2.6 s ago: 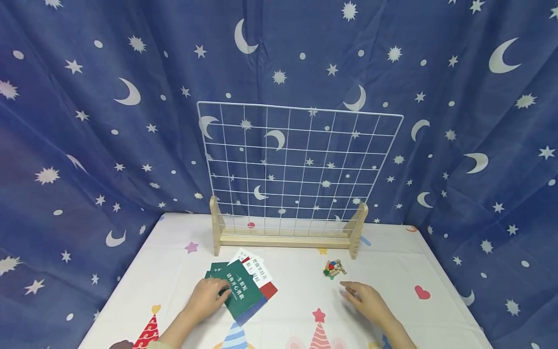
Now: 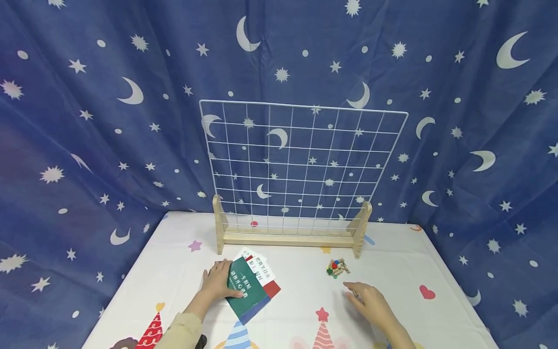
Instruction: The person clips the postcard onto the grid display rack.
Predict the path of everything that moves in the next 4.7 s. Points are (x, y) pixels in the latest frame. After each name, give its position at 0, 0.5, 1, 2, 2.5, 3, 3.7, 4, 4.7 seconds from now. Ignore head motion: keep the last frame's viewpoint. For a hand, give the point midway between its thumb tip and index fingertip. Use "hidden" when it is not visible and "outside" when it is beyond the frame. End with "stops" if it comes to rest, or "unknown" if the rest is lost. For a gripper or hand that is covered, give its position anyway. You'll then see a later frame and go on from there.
green postcard with white text: (243, 288) (245, 286) (243, 285) (237, 286) (239, 280) (241, 274) (238, 269) (239, 270) (243, 264)
left hand: (236, 277) (238, 274) (234, 267) (220, 275) (220, 276) (222, 273) (218, 269) (219, 270) (225, 264)
right hand: (343, 288) (348, 287) (353, 288) (357, 288) (354, 285) (352, 287) (350, 288) (351, 287) (354, 279)

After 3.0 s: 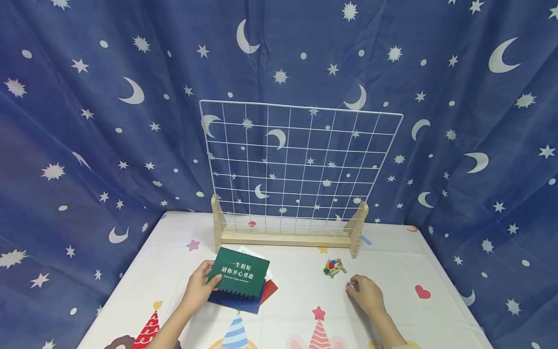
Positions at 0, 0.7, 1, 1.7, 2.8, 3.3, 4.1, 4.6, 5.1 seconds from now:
green postcard with white text: (239, 272) (236, 267) (237, 268) (241, 263) (240, 255) (239, 248) (240, 231) (240, 217) (243, 199)
wooden clip with purple heart: (349, 284) (347, 286) (347, 286) (350, 279) (343, 276) (337, 280) (333, 273) (324, 272) (319, 269)
left hand: (220, 271) (216, 268) (217, 268) (223, 262) (222, 255) (220, 249) (220, 233) (220, 219) (222, 199)
right hand: (348, 286) (347, 287) (347, 287) (350, 278) (343, 277) (340, 278) (334, 273) (325, 273) (320, 270)

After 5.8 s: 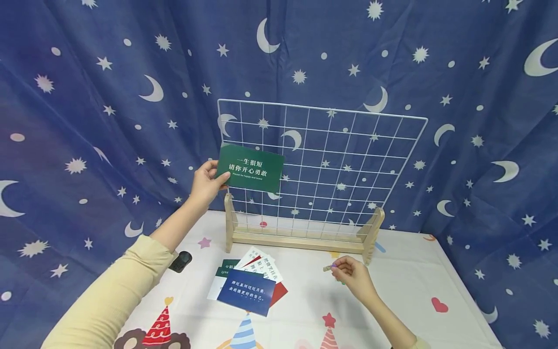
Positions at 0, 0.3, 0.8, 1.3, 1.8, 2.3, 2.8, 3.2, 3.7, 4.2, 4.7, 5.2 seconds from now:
green postcard with white text: (250, 169) (249, 164) (247, 153) (246, 147) (247, 143) stops
wooden clip with purple heart: (330, 268) (332, 245) (314, 201) (300, 146) (292, 120) (282, 121) (283, 120) (281, 123) stops
left hand: (227, 170) (225, 165) (223, 156) (224, 152) (226, 149) (227, 148) (227, 146) (228, 145) (227, 144) (226, 143) (224, 140) (219, 142)
right hand: (331, 267) (330, 246) (315, 201) (303, 143) (296, 116) (285, 117) (285, 115) (283, 121) (280, 120) (280, 119) (284, 119) (291, 130)

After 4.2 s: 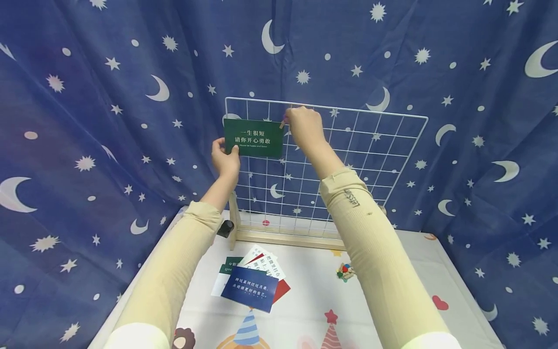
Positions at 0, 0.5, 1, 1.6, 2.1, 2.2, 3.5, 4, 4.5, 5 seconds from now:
left hand: (231, 142) (229, 140) (225, 141) (222, 148) (224, 161) (224, 163) (247, 209) (247, 223) (246, 241) (245, 260)
right hand: (284, 119) (288, 119) (295, 130) (302, 151) (304, 166) (305, 168) (317, 206) (325, 217) (335, 230) (345, 245)

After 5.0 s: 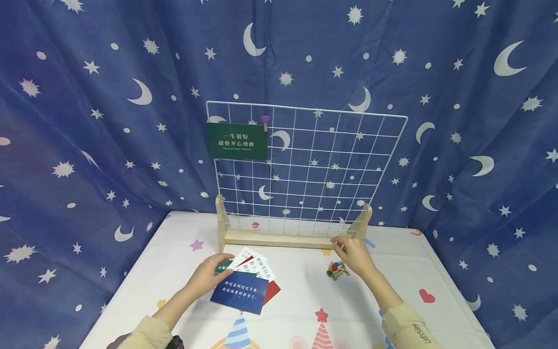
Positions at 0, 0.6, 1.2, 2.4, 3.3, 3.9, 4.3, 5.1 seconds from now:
blue postcard with white text: (240, 292) (242, 292) (241, 293) (239, 289) (244, 294) (245, 293) (245, 289) (251, 283)
left hand: (233, 263) (233, 286) (232, 293) (229, 292) (234, 291) (234, 284) (230, 278) (234, 280)
right hand: (332, 243) (341, 258) (346, 268) (344, 272) (344, 271) (344, 270) (345, 269) (351, 265)

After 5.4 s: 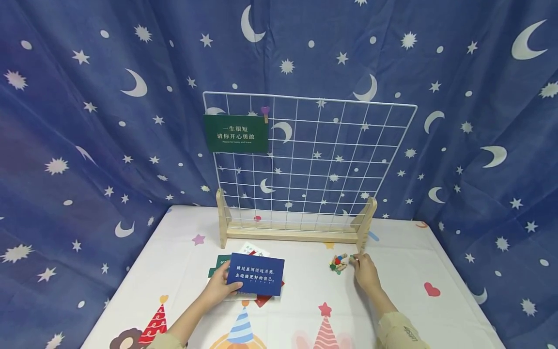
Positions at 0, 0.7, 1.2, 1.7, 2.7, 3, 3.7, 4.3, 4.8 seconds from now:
blue postcard with white text: (255, 274) (259, 257) (261, 257) (262, 257) (264, 255) (265, 255) (265, 250) (271, 236) (278, 227)
left hand: (239, 272) (245, 259) (247, 258) (248, 258) (250, 256) (250, 256) (250, 251) (256, 238) (263, 231)
right hand: (354, 260) (356, 259) (356, 256) (355, 256) (353, 254) (356, 254) (350, 253) (344, 252) (345, 250)

